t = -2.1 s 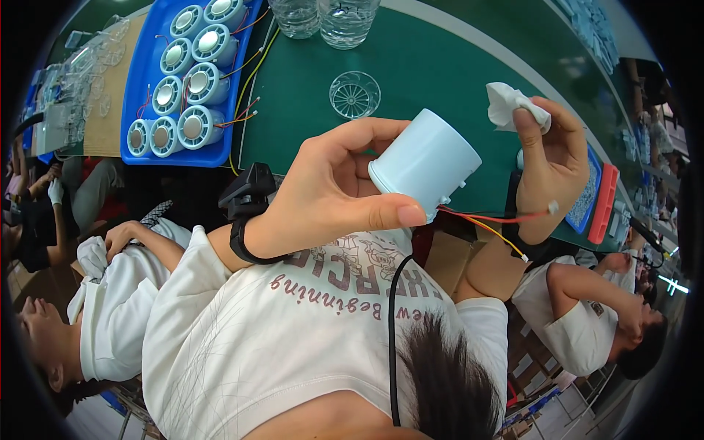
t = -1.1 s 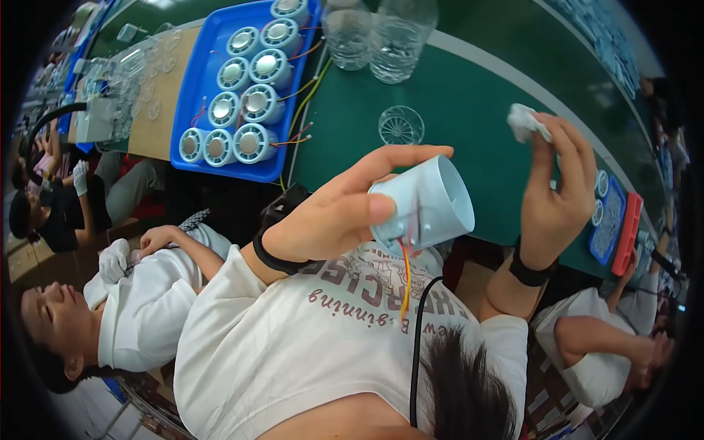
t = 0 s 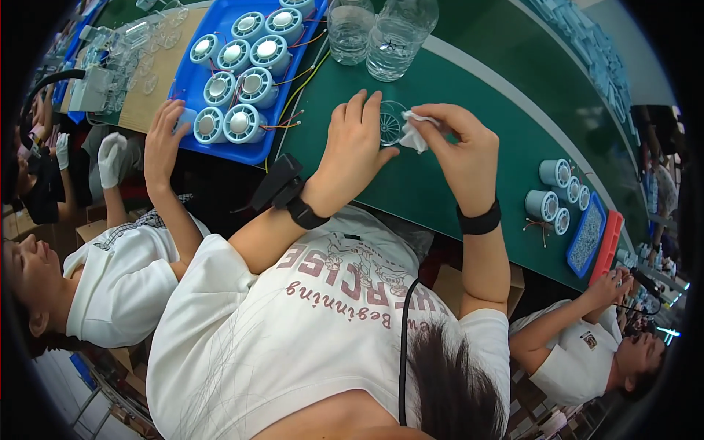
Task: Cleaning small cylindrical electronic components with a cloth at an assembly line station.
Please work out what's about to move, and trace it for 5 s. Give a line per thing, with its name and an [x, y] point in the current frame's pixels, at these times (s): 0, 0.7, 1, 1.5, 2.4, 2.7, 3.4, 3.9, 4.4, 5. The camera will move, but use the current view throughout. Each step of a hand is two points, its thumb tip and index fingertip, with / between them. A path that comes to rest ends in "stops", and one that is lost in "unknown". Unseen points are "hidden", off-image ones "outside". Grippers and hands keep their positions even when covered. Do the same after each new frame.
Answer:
clear plastic cover cup: [391, 122] [438, 188] [442, 198] [446, 190] [168, 64] [188, 97] stops
white wiping cloth: [416, 131] [428, 195] [449, 208] [430, 195] [408, 136] stops
light blue wired cylinder with clear cover: hidden hidden hidden hidden [490, 25] [490, 25] [520, 82] [543, 186] [525, 166] [593, 186]
left hand: [389, 152]/[379, 104] [418, 236]/[446, 143] [418, 251]/[449, 158] [430, 237]/[449, 150] [185, 69]/[146, 55] [192, 104]/[167, 88] [436, 145]/[460, 77] [506, 204]/[546, 152] [494, 192]/[522, 135] [494, 154]/[498, 134]
right hand: [425, 122]/[426, 110] [440, 195]/[431, 177] [490, 222]/[483, 198] [452, 201]/[444, 184] [518, 95]/[514, 84] [520, 47]/[516, 18] [523, 108]/[531, 63] [573, 197]/[551, 167] [533, 180]/[536, 159] [603, 180]/[591, 205]

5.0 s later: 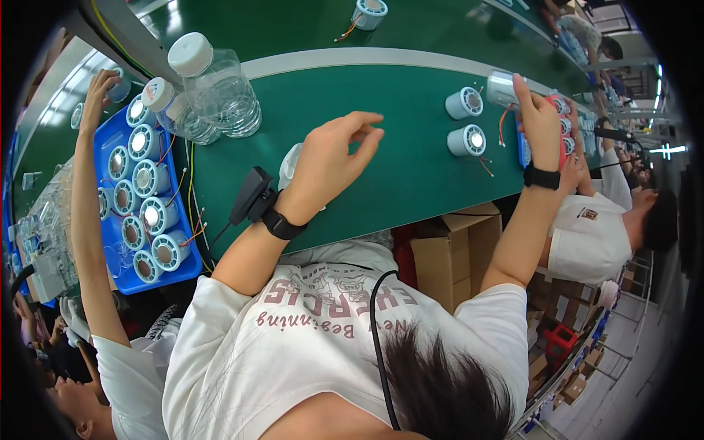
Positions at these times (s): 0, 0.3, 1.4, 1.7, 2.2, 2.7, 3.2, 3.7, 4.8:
light blue wired cylinder with clear cover: [504, 89] [491, 105] stops
light blue wired cylinder with clear cover: [370, 13] [370, 13] [382, 83] [392, 107] [400, 120] [401, 124] [520, 131] [491, 130] [491, 130]
left hand: [382, 138]/[375, 115] [363, 117]/[365, 119] [372, 130]/[348, 72] [385, 146]/[363, 84] [387, 147]/[371, 93] [389, 166]/[368, 91] [360, 139]/[378, 125] [366, 135]/[377, 129] [369, 135]/[377, 128]
right hand: [510, 80]/[512, 107] [490, 94]/[509, 117] [380, 95]/[386, 58] [428, 132]/[419, 67] [417, 154]/[408, 78] [413, 167]/[415, 80] [511, 150]/[532, 129] [520, 137]/[538, 109] [493, 16]/outside

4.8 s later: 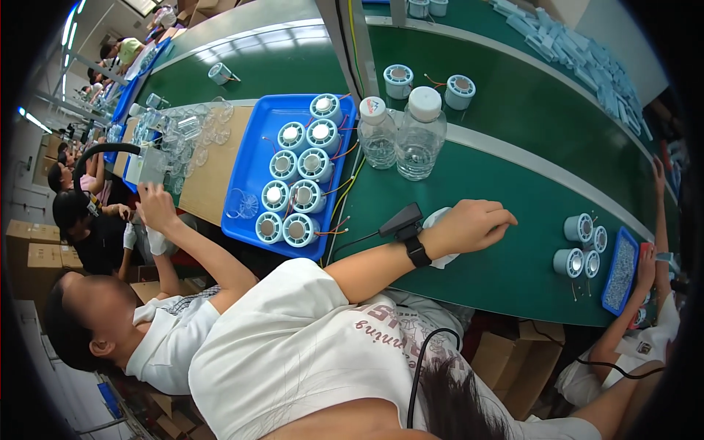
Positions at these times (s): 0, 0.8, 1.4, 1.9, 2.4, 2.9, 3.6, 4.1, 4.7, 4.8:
light blue wired cylinder with clear cover: [460, 91] [481, 102] [521, 150] [536, 253] [531, 238] [531, 247] [560, 215] stops
light blue wired cylinder with clear cover: [398, 80] [398, 80] [398, 80] [398, 80] [398, 80] [398, 80] [398, 80] [523, 137] [534, 221] [536, 228]
left hand: [501, 227]/[509, 225] [505, 241]/[512, 238] [506, 212]/[507, 171] [508, 281]/[538, 213] [515, 227]/[531, 214] [511, 212]/[501, 265] [508, 222]/[510, 228] [505, 212]/[499, 179] [510, 267]/[528, 210] [509, 265]/[533, 221]
right hand: [620, 162]/[630, 128] [499, 116]/[478, 77] [528, 173]/[523, 139] [529, 284]/[561, 233] [527, 271]/[566, 212] [528, 263]/[542, 216] [553, 169]/[561, 127] [517, 154]/[525, 119] [567, 262]/[554, 224] [573, 274]/[558, 223]

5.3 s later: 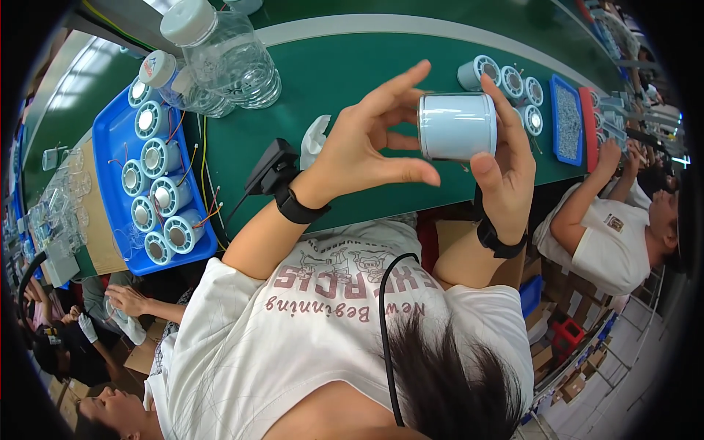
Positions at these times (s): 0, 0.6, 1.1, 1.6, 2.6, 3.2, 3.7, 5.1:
light blue wired cylinder with clear cover: [456, 125] [473, 119] [489, 100] hidden hidden [494, 106] stops
light blue wired cylinder with clear cover: [159, 24] [159, 24] [159, 24] outside [464, 173] [458, 188] [432, 161] [448, 68]
light blue wired cylinder with clear cover: [113, 62] [113, 62] [113, 62] [113, 62] hidden hidden hidden outside
left hand: [436, 172]/[438, 84] [413, 134]/[441, 104] [411, 120]/[403, 115] [413, 120]/[401, 121] [432, 173]/[452, 159] [431, 182]/[453, 141] [430, 175]/[406, 102] [399, 94]/[392, 70]
right hand: [475, 156]/[482, 84] [454, 134]/[482, 92] [465, 86]/[485, 60] outside [450, 191]/[478, 104] [446, 190]/[473, 109] [439, 197]/[449, 107] outside

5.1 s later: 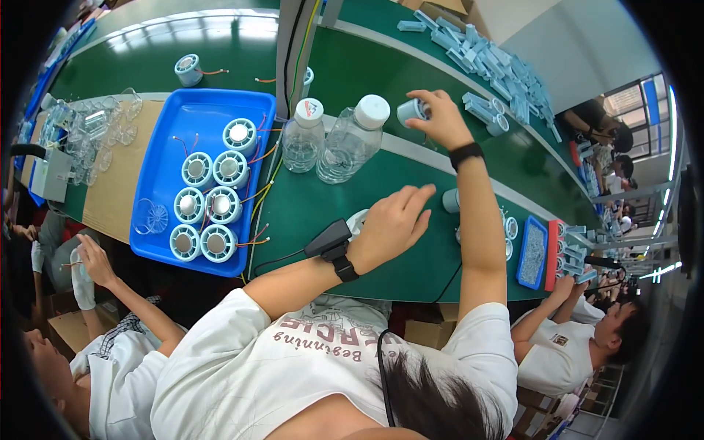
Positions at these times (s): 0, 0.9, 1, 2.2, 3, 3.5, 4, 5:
white wiping cloth: [357, 222] [357, 222] [357, 222] hidden [426, 128] [436, 136] [463, 255] [467, 252]
light blue wired cylinder with clear cover: [412, 112] [460, 235] [460, 236] [447, 205] [344, 204] [308, 204] stops
light blue wired cylinder with clear cover: [306, 80] [306, 80] [306, 80] [306, 80] [306, 80] [426, 142] [467, 236] [452, 247]
left hand: [427, 210]/[429, 193] [437, 259]/[448, 211] [437, 260]/[447, 212] [446, 243]/[434, 167] [334, 227]/[359, 187] [361, 240]/[381, 198] [423, 247]/[445, 211] [422, 247]/[427, 241]
right hand: [410, 123]/[410, 94] [448, 266]/[476, 214] [448, 265]/[475, 215] [369, 246]/[375, 233] [423, 129]/[419, 99] [411, 146]/[419, 111] [455, 251]/[458, 210] [471, 243]/[439, 222]

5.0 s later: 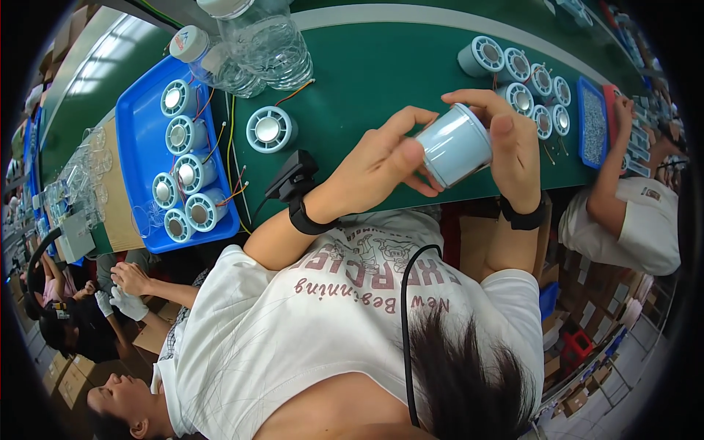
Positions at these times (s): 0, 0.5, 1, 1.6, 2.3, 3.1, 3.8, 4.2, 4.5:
white wiping cloth: [505, 138] [507, 133] hidden hidden [467, 142] [502, 220] [544, 150] [588, 117] [571, 95]
light blue wired cylinder with clear cover: [453, 145] [468, 110] [483, 92] hidden hidden [488, 95] stops
light blue wired cylinder with clear cover: outside outside outside outside [457, 72] [463, 147] [558, 105] [590, 84] [572, 70]
left hand: [426, 140]/[441, 126] [411, 107]/[420, 111] [405, 102]/[420, 100] [410, 106]/[419, 107] [415, 114]/[393, 63] [433, 169]/[430, 124] [425, 151]/[435, 154] [410, 146]/[425, 157] [405, 141]/[421, 151]
right hand: [502, 124]/[451, 96] [454, 135]/[473, 78] [471, 85]/[487, 50] outside [447, 110]/[469, 48] [517, 150]/[464, 97] [541, 111]/[559, 65] [576, 82]/[591, 68] [554, 62]/[570, 62]

